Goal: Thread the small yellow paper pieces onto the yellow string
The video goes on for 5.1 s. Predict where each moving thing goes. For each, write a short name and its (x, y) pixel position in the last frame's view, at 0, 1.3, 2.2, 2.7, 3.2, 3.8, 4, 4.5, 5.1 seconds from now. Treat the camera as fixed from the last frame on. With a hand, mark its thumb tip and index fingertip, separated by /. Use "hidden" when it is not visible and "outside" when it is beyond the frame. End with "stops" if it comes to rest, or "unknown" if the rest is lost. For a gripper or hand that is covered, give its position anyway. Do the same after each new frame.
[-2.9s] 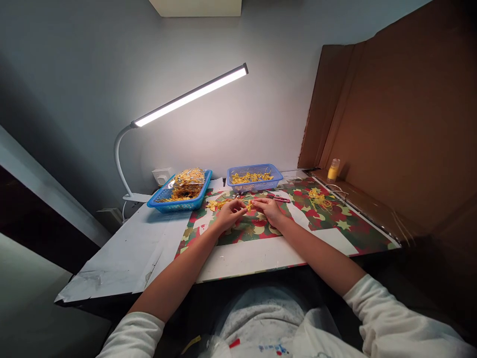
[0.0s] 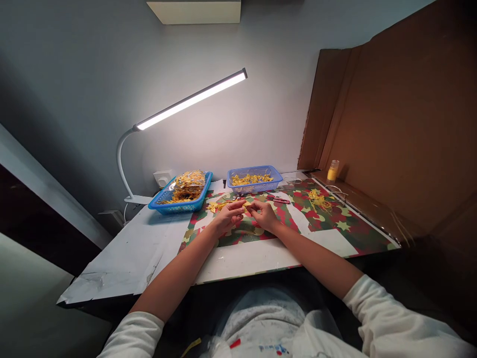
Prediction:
yellow string with small paper pieces: (247, 207) (249, 208) (246, 207) (247, 207) (253, 199) (260, 190) (261, 192) (263, 194) (257, 198)
left hand: (246, 210)/(245, 202) (249, 210)/(248, 202) (247, 209)/(244, 201) (250, 213)/(251, 205) (236, 213)/(242, 206) (217, 203)/(222, 195) (222, 206)/(227, 199) (235, 207)/(237, 199) (227, 204)/(231, 202)
right hand: (247, 208)/(250, 214) (247, 211)/(247, 208) (248, 209)/(249, 200) (247, 209)/(246, 211) (276, 179)/(281, 181) (311, 170)/(313, 178) (316, 172)/(318, 177) (309, 172)/(312, 175) (298, 177)/(301, 177)

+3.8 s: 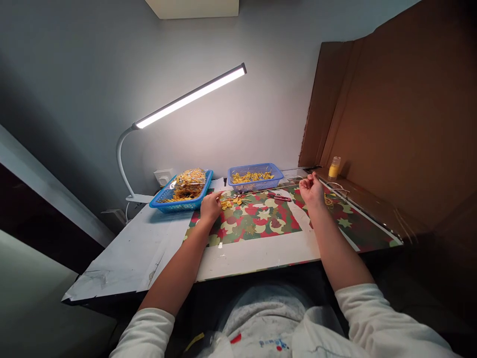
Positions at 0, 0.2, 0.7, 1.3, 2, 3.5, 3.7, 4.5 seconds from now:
yellow string with small paper pieces: (261, 188) (262, 190) (264, 192) (258, 196) (243, 203) (248, 205) (249, 204) (244, 204)
left hand: (218, 201)/(223, 194) (222, 204)/(228, 197) (236, 205)/(238, 197) (228, 202)/(232, 200) (230, 199)/(232, 195) (248, 205)/(249, 205) (250, 205)/(250, 206) (238, 207)/(235, 208)
right hand: (312, 167)/(314, 175) (317, 169)/(319, 174) (310, 169)/(313, 173) (299, 175)/(302, 175) (254, 199)/(255, 199) (250, 205)/(251, 204) (250, 206)/(250, 202) (251, 201)/(252, 204)

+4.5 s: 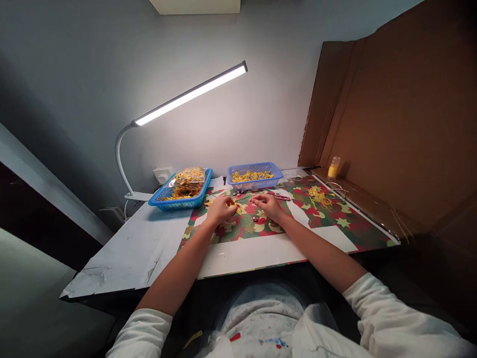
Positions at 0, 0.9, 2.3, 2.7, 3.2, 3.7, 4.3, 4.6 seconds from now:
yellow string with small paper pieces: (243, 203) (248, 191) (250, 189) (250, 192) (241, 199) (244, 201) stops
left hand: (237, 206)/(235, 207) (232, 203)/(228, 201) (228, 196)/(227, 196) (232, 197)/(231, 196) (240, 199)/(238, 199) (244, 201)/(243, 204) stops
right hand: (250, 200)/(251, 203) (307, 131)/(305, 139) (300, 149)/(303, 155) (300, 148)/(299, 155) (249, 189)/(254, 197) (247, 198)/(247, 203) (248, 201)/(250, 208) (249, 202)/(252, 208)

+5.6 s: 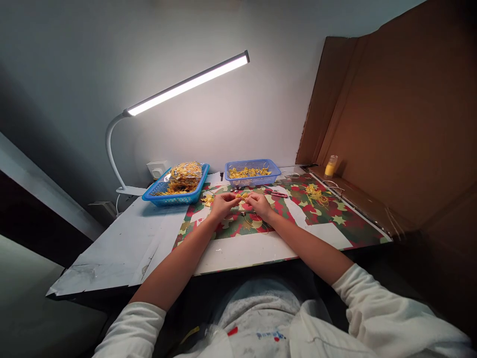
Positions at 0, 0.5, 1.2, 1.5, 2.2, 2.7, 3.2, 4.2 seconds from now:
right hand: (246, 199)/(248, 206) (247, 199)/(250, 206) (245, 200)/(250, 207) (243, 201)/(248, 209) (242, 202)/(247, 195) (242, 201)/(247, 200) (244, 198)/(244, 202) (272, 176)/(274, 179)

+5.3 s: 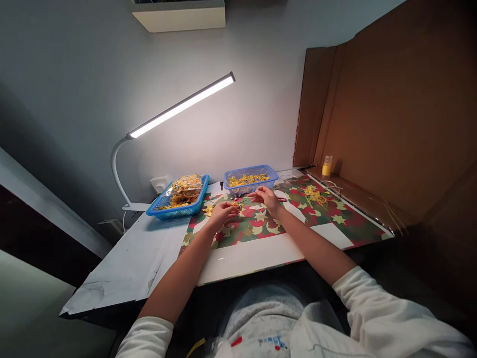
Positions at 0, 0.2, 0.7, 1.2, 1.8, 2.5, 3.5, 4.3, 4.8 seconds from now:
left hand: (240, 207)/(234, 207) (241, 208)/(233, 207) (242, 209)/(240, 210) (241, 204)/(240, 205) (242, 205)/(240, 207) (235, 198)/(235, 201) (244, 208)/(246, 205) (246, 208)/(244, 207) (244, 206)/(242, 207)
right hand: (253, 190)/(257, 193) (244, 199)/(249, 202) (243, 203)/(245, 207) (244, 204)/(243, 206) (243, 205)/(243, 207) (267, 189)/(270, 197) (244, 203)/(248, 208) (248, 206)/(247, 210) (249, 204)/(249, 208)

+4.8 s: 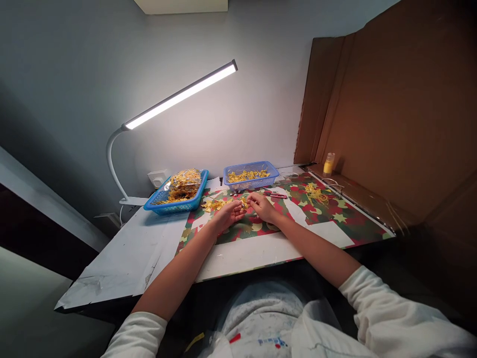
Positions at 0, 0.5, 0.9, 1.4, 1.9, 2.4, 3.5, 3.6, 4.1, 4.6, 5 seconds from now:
left hand: (243, 202)/(242, 203) (246, 207)/(244, 206) (246, 208)/(242, 207) (245, 208)/(244, 205) (245, 208)/(241, 206) (244, 205)/(240, 205) (242, 199)/(239, 200) (241, 200)/(238, 200) (241, 203)/(237, 204) (237, 215)/(240, 215) (237, 216)/(237, 217)
right hand: (249, 201)/(249, 205) (244, 201)/(248, 207) (245, 200)/(255, 207) (245, 204)/(255, 208) (248, 202)/(256, 206) (247, 203)/(255, 206) (250, 197)/(254, 195) (248, 199)/(251, 195) (245, 204)/(247, 206) (246, 212)/(245, 214) (244, 213)/(244, 214)

